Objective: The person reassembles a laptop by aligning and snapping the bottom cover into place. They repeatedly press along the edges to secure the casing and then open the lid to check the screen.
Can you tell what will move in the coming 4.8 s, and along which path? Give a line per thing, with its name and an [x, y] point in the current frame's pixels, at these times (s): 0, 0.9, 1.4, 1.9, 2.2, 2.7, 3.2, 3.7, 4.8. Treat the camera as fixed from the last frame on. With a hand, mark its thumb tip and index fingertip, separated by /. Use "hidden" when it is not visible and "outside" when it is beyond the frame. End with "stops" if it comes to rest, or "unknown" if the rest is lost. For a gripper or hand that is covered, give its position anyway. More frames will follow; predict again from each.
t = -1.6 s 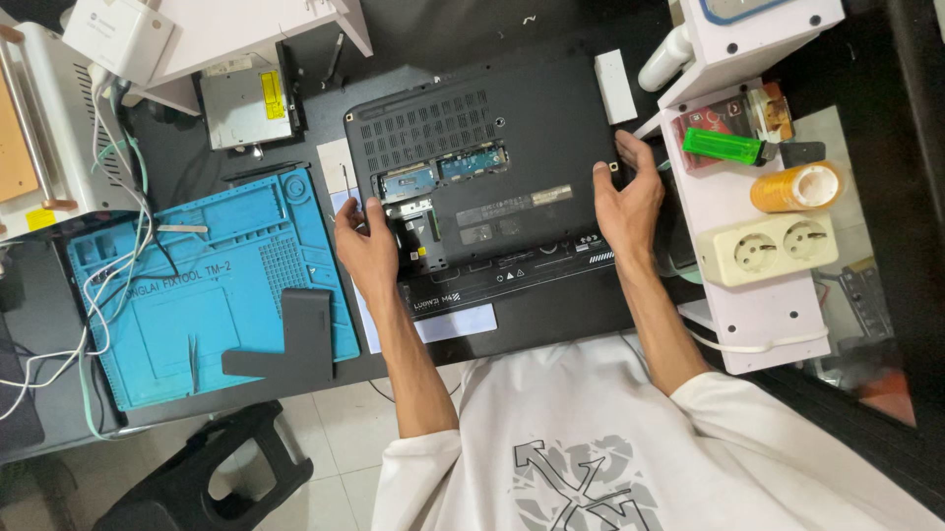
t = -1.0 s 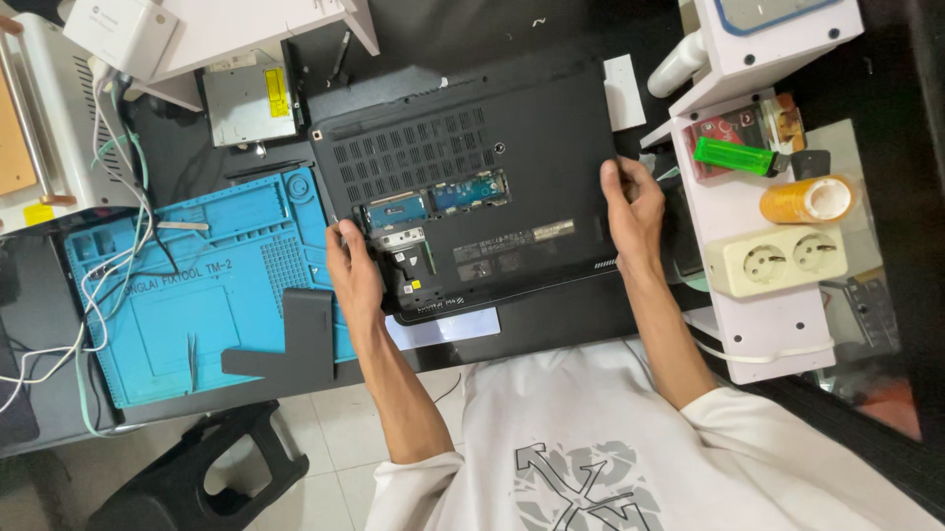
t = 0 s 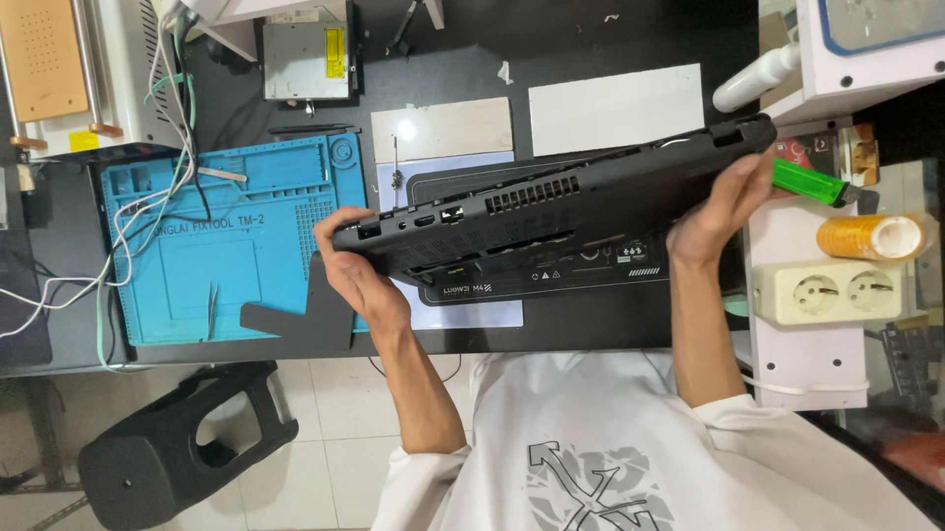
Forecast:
black laptop bottom cover: [549, 215] [557, 218] [559, 223] [559, 230] [563, 233] [619, 230] [512, 261] [514, 265] [519, 282]
black laptop body: [549, 189] [554, 204] [553, 208] [554, 217] [558, 220] [619, 216] [519, 249] [521, 253] [527, 257]
left hand: [333, 261]/[362, 216] [363, 275]/[369, 237] [447, 238]/[438, 210] [508, 235]/[493, 205] [524, 246]/[507, 204] [628, 250]/[616, 192] [686, 221]/[678, 179] [679, 223]/[676, 186] [682, 250]/[675, 206]
right hand: [758, 158]/[775, 119] [765, 157]/[738, 144] [757, 172]/[734, 147] [751, 179]/[730, 154] [769, 177]/[735, 158] [686, 225]/[709, 176] [677, 220]/[708, 183] [674, 226]/[702, 188] [673, 248]/[705, 210]

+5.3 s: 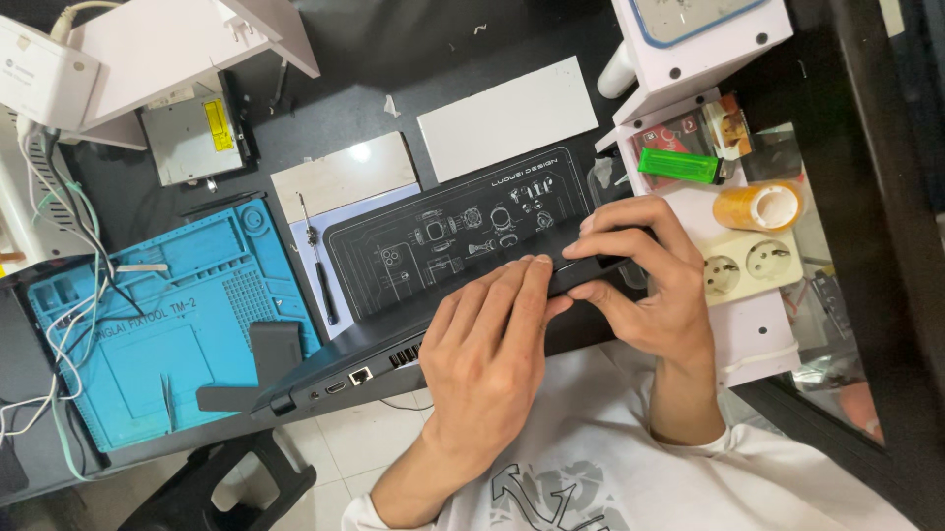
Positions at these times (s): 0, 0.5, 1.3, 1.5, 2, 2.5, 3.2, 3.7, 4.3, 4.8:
black laptop bottom cover: [406, 360] [409, 355] [433, 364] [434, 360] [427, 378] [400, 336] [479, 291] [415, 343] [430, 339] [417, 337]
black laptop body: [411, 327] [412, 323] [433, 327] [434, 323] [425, 337] [403, 323] [467, 278] [414, 323] [430, 320] [417, 322]
left hand: [562, 295]/[540, 258] [555, 286]/[541, 255] [597, 290]/[577, 254] [601, 284]/[578, 250] [595, 309]/[573, 281] [555, 272]/[543, 244] [470, 305]/[450, 289] [529, 303]/[555, 249] [556, 277]/[558, 248] [558, 279]/[547, 250]
right hand: [563, 287]/[578, 247] [560, 287]/[578, 248] [631, 275]/[619, 244] [630, 271]/[618, 241] [625, 286]/[647, 235] [591, 236]/[623, 208] [575, 243]/[600, 239] [582, 248]/[602, 243] [586, 249]/[607, 240] [584, 234]/[611, 245]

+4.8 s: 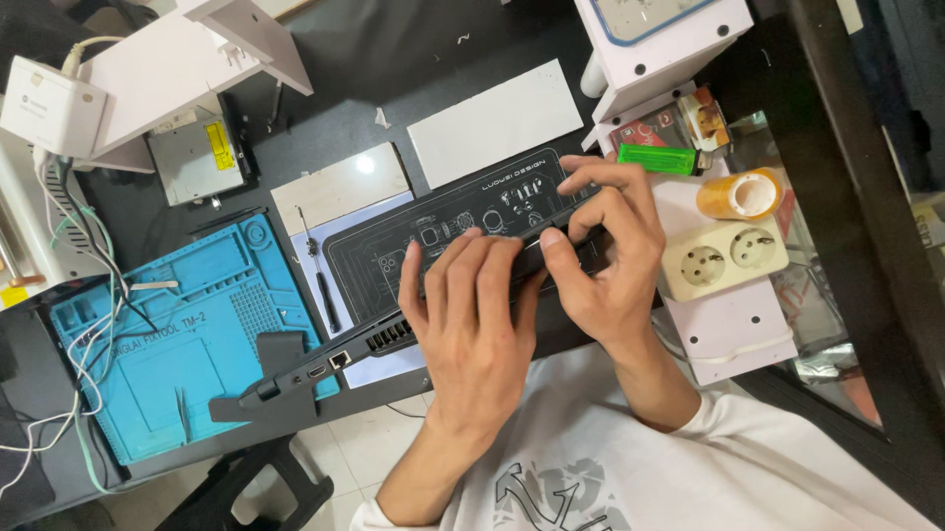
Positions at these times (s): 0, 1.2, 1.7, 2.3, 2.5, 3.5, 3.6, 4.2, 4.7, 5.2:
black laptop bottom cover: [393, 336] [397, 344] [393, 343] [509, 269] [505, 264] [515, 279] [515, 277] [521, 276] [519, 275] [525, 264]
black laptop body: [393, 322] [399, 324] [397, 326] [501, 254] [498, 250] [509, 260] [508, 259] [517, 255] [517, 255] [522, 249]
left hand: [530, 274]/[512, 246] [509, 318]/[524, 251] [516, 281]/[509, 251] [500, 291]/[480, 267] [492, 281]/[478, 260] [491, 294]/[488, 273] [492, 294]/[487, 273] [499, 305]/[494, 275] [491, 300]/[491, 260] [507, 294]/[492, 263]
right hand: [552, 230]/[579, 239] [578, 272]/[583, 255] [577, 269]/[581, 248] [564, 261]/[573, 238] [535, 261]/[569, 225] [526, 292]/[549, 240] [529, 293]/[551, 243] [520, 290]/[562, 238] [514, 303]/[559, 245] [531, 282]/[568, 222]

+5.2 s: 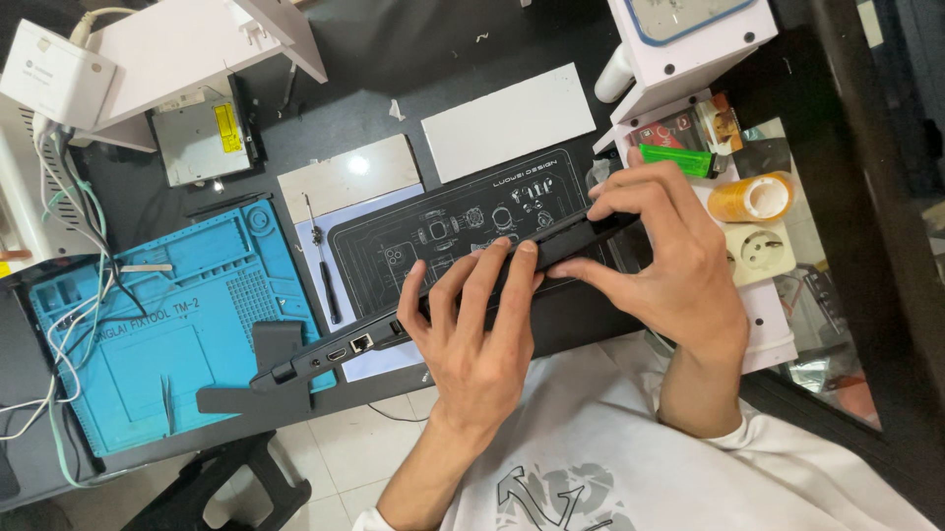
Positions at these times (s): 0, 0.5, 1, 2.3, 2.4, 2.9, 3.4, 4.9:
black laptop bottom cover: [552, 248] [552, 246] [518, 220] [414, 215] [425, 225] [449, 240] [450, 215] [350, 254]
black laptop body: [546, 235] [546, 234] [508, 205] [415, 216] [426, 233] [454, 248] [486, 222] [486, 222]
left hand: [532, 278]/[522, 244] [507, 289]/[522, 250] [516, 235]/[495, 204] [322, 262]/[298, 269] [334, 285]/[311, 290] [362, 296]/[342, 302] [364, 278]/[344, 282] [336, 268]/[289, 232]
right hand: [555, 267]/[600, 207] [562, 257]/[590, 207] [543, 223]/[619, 149] [518, 196]/[543, 143] [535, 216]/[558, 163] [542, 239]/[565, 189] [552, 202]/[576, 159] [512, 121]/[511, 111]

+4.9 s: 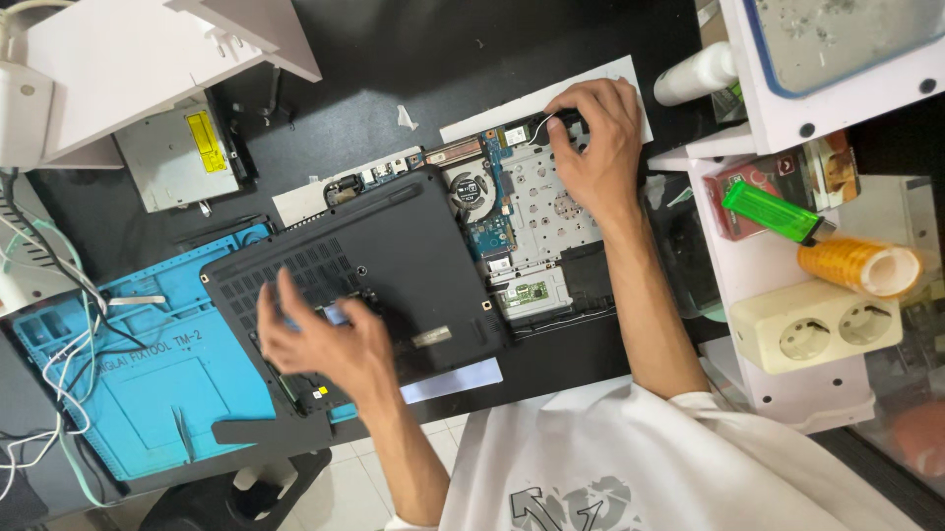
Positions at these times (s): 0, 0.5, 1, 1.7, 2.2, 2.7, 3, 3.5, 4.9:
left hand: [343, 306]/[285, 275] [548, 139]/[542, 110] [554, 139]/[552, 110] [530, 143]/[542, 126] [531, 114]/[536, 109] [527, 132]/[539, 124] [531, 125]/[539, 120] [534, 135]/[525, 105] [512, 111]/[518, 109]
right hand: [555, 122]/[556, 112] [556, 127]/[561, 118] [576, 113]/[577, 107] [589, 125]/[565, 111] [588, 127]/[564, 113] [590, 119]/[574, 112] [585, 120]/[564, 109] [569, 125]/[552, 113] [563, 127]/[547, 120]

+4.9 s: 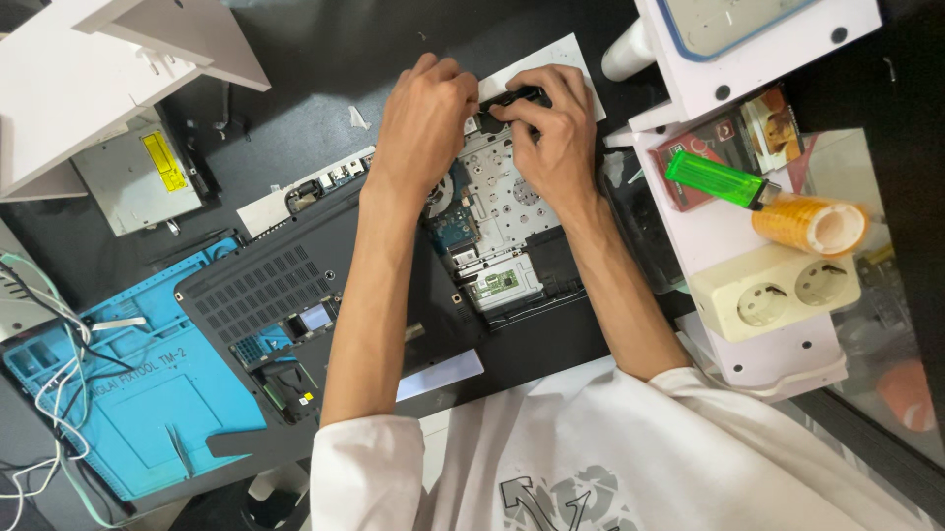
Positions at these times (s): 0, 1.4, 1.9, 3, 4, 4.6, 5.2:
black laptop bottom cover: [313, 302] [313, 302] [313, 302] [332, 285] [295, 318] [449, 224] [448, 216]
left hand: [463, 107]/[468, 105] [451, 103]/[467, 101] [453, 103]/[465, 95] [279, 323]/[229, 326] [187, 390]/[167, 384] [321, 262]/[289, 243] [337, 262]/[305, 248]
right hand: [515, 118]/[497, 113] [520, 111]/[498, 107] [528, 111]/[506, 100] [507, 120]/[474, 101] [449, 273]/[445, 216] [563, 189]/[575, 135] [560, 205]/[592, 143]

